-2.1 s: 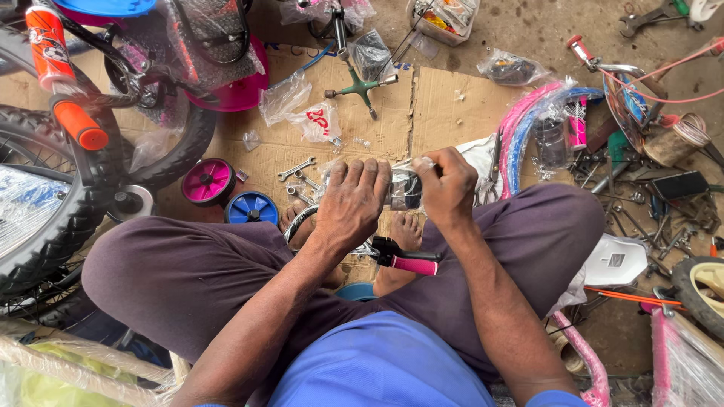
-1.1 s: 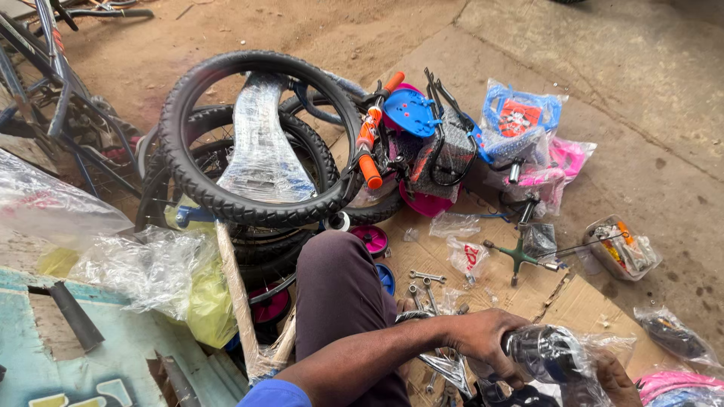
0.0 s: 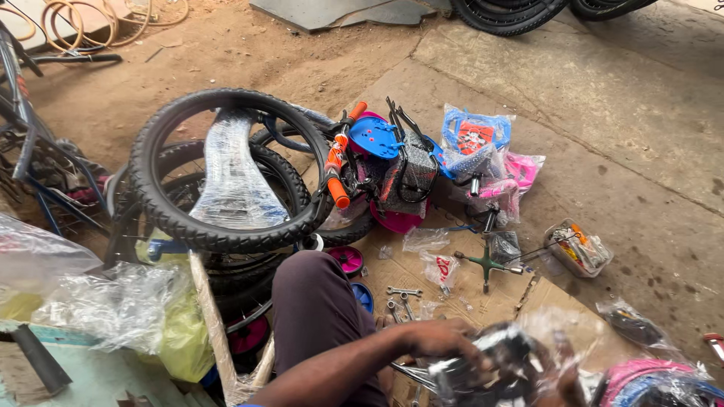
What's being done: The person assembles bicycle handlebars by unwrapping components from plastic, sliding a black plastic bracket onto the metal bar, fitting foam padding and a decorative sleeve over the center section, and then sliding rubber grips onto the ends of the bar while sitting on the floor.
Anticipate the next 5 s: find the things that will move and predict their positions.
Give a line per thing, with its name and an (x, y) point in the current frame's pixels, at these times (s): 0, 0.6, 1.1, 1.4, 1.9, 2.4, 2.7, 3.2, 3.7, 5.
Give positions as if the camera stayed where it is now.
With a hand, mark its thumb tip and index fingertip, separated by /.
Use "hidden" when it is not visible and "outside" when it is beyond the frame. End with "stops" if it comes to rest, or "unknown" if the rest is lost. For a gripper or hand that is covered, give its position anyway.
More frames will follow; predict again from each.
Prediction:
water bottle in clear plastic bag: (498, 362) (471, 382) (499, 303) (479, 325) (460, 266) (492, 295) (500, 301) (494, 301) (490, 296) (472, 269)
left hand: (486, 363)/(487, 363) (422, 277)/(433, 279) (493, 357)/(477, 259) (458, 306)/(443, 262) (451, 258)/(442, 218) (494, 306)/(483, 245) (504, 315)/(490, 253) (497, 318)/(489, 264) (486, 306)/(477, 261) (473, 272)/(455, 236)
right hand: (558, 345)/(553, 332) (524, 358)/(508, 340) (517, 322)/(523, 301) (528, 297)/(527, 281) (644, 390)/(614, 352) (544, 336)/(488, 317) (543, 331)/(493, 312) (518, 331)/(480, 322) (505, 333)/(472, 330) (489, 377)/(492, 374)

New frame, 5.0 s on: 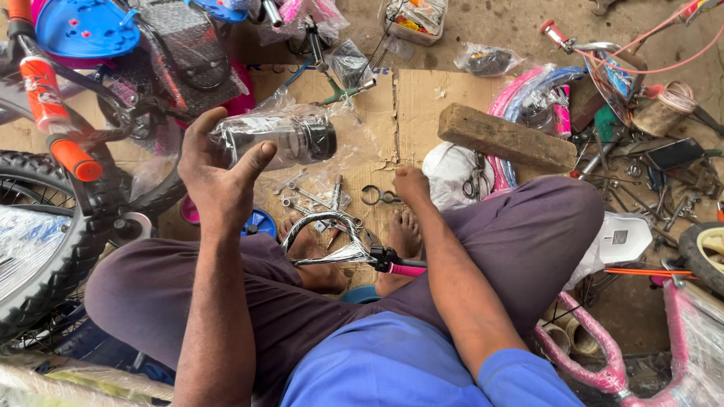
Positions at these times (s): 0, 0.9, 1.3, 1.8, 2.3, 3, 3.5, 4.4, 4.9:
water bottle in clear plastic bag: (275, 138) (284, 125) (304, 139) (537, 130) (655, 322) hidden hidden (611, 281) (611, 281)
black handlebar with pink grips: (337, 240) (337, 240) (337, 240) (337, 240) (320, 243) (306, 218) (312, 228) (325, 203) (291, 153)
wooden block: (507, 138) (507, 138) (507, 138) (507, 138) (507, 138) (496, 124) (501, 33) outside outside
left hand: (274, 146)/(227, 111) (261, 142)/(235, 102) (294, 168)/(259, 125) (316, 248)/(323, 211) (320, 240)/(328, 230) (328, 257)/(326, 222) (324, 265)/(331, 245) (336, 215)/(333, 194) (308, 168)/(303, 158)
right hand: (396, 180)/(397, 175) (464, 140)/(428, 118) (353, 160)/(387, 114) (566, 192)/(570, 189) (653, 314)/(682, 326) (488, 151)/(488, 111) (515, 46)/(482, 21) (571, 64)/(552, 31) (515, 76)/(497, 71)

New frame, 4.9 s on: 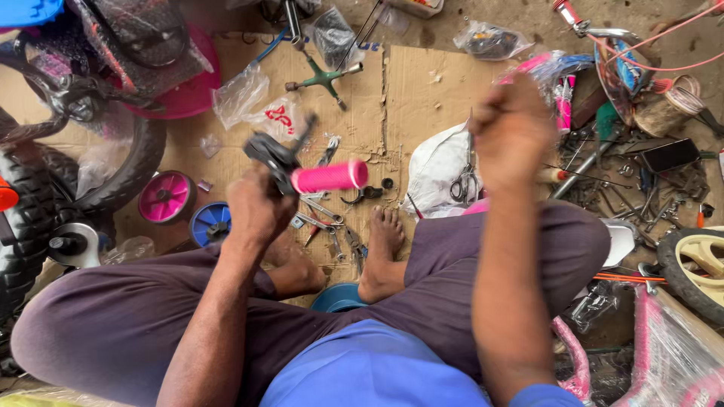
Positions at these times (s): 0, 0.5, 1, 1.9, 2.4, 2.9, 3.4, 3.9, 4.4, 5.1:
black handlebar with pink grips: (271, 170) (224, 173) (239, 175) (205, 204) (160, 259) (130, 279) (128, 286) (151, 257) (133, 241) (207, 256)
strip of clear plastic wrap: hidden hidden (322, 186) (303, 259) (297, 287) (263, 328) (250, 316) (286, 262) (293, 246) (303, 278)
left hand: (292, 185)/(286, 173) (225, 163)/(222, 157) (232, 172)/(217, 173) (265, 175)/(268, 151) (237, 228)/(248, 187) (176, 242)/(192, 192) (214, 248)/(221, 199) (246, 183)/(236, 171) (211, 170)/(206, 160) (280, 217)/(280, 208)
right hand: (536, 97)/(514, 88) (397, 115)/(399, 100) (352, 173)/(344, 145) (311, 279)/(312, 243) (344, 301)/(336, 292) (311, 233)/(310, 238) (279, 264)/(288, 266) (300, 303)/(304, 303) (309, 268)/(299, 244) (353, 258)/(289, 289)

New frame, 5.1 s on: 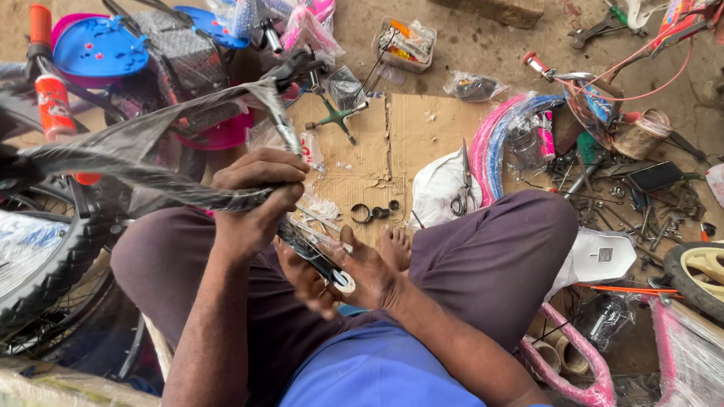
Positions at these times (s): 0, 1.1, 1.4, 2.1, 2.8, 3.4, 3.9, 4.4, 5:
black handlebar with pink grips: (243, 198) (239, 185) (219, 187) (241, 180) (190, 157) (187, 162) (222, 173) stops
black plastic ring bracket: (368, 214) (368, 214) (368, 214) (368, 214) (368, 214) (357, 187) (408, 139) (383, 166) (341, 182)
strip of clear plastic wrap: (311, 240) (344, 137) (351, 138) (372, 140) hidden hidden hidden hidden hidden
left hand: (297, 181)/(298, 174) (287, 162)/(295, 156) (255, 154)/(274, 162) (287, 163)/(315, 170) (180, 119)/(227, 118) (201, 135)/(215, 128) (256, 147)/(269, 161) (254, 149)/(271, 165) (264, 149)/(273, 163)
right hand: (352, 227)/(298, 262) (374, 111)/(373, 108) (357, 166)/(356, 160) (357, 152)/(347, 145) (349, 288)/(340, 285) (364, 202)/(366, 204) (435, 160)/(400, 141) (395, 183)/(393, 170) (388, 191)/(373, 177)

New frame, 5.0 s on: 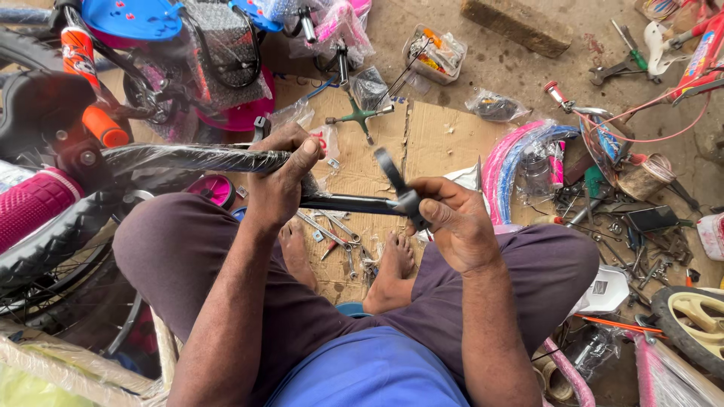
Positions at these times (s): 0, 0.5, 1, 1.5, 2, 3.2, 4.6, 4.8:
black handlebar with pink grips: (266, 161) (267, 167) (267, 167) (278, 162) (286, 167) (323, 144) stops
black plastic ring bracket: (399, 190) (396, 190) (515, 178) (532, 181) (522, 184) (432, 166) (342, 174) (319, 194)
large metal scissors: (478, 179) (478, 179) (478, 179) (478, 179) (478, 179) (478, 179) hidden (564, 208)
left hand: (315, 142)/(318, 157) (320, 144)/(317, 159) (309, 139)/(312, 152) (320, 139)/(318, 155) (335, 152)/(328, 164) (374, 158)/(371, 168) (344, 188)/(339, 182) (343, 218)/(327, 191)
right hand: (430, 203)/(412, 187) (420, 204)/(407, 185) (532, 194)/(500, 168) (555, 186)/(523, 175) (547, 188)/(507, 184) (410, 193)/(423, 175) unknown

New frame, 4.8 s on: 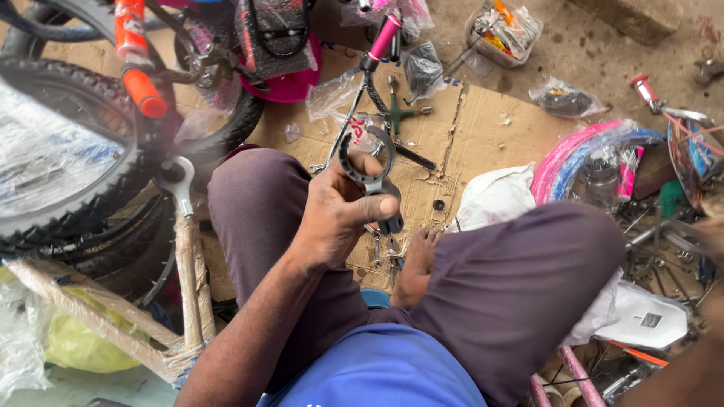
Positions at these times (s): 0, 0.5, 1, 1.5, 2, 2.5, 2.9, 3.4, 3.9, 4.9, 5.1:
black plastic ring bracket: (374, 175) (366, 185) (373, 183) (376, 184) (369, 179) (376, 197) (406, 229) (382, 190) (371, 198) (371, 174) (379, 172)
large metal scissors: (673, 235) (503, 270) (471, 263) (480, 274) (472, 287) (439, 276) (471, 309) (494, 277) (473, 287) (451, 285) (441, 283)
left hand: (390, 203)/(378, 173) (380, 205)/(373, 183) (389, 200)/(387, 179) (380, 180)/(377, 188) (370, 177)/(373, 181) (367, 176)/(377, 182) (406, 241)/(417, 213) (395, 209)/(385, 190) (371, 223)/(405, 187) (400, 198)/(398, 153) (397, 194)/(381, 171)
right hand: (673, 248)/(703, 246) (472, 263)/(455, 252) (434, 257)/(432, 244) (418, 264)/(420, 247) (391, 289)/(413, 256) (402, 250)/(412, 244) (447, 270)/(442, 268) (440, 247)/(442, 238) (452, 247)/(451, 245) (429, 243)/(429, 242) (418, 234)/(421, 231)

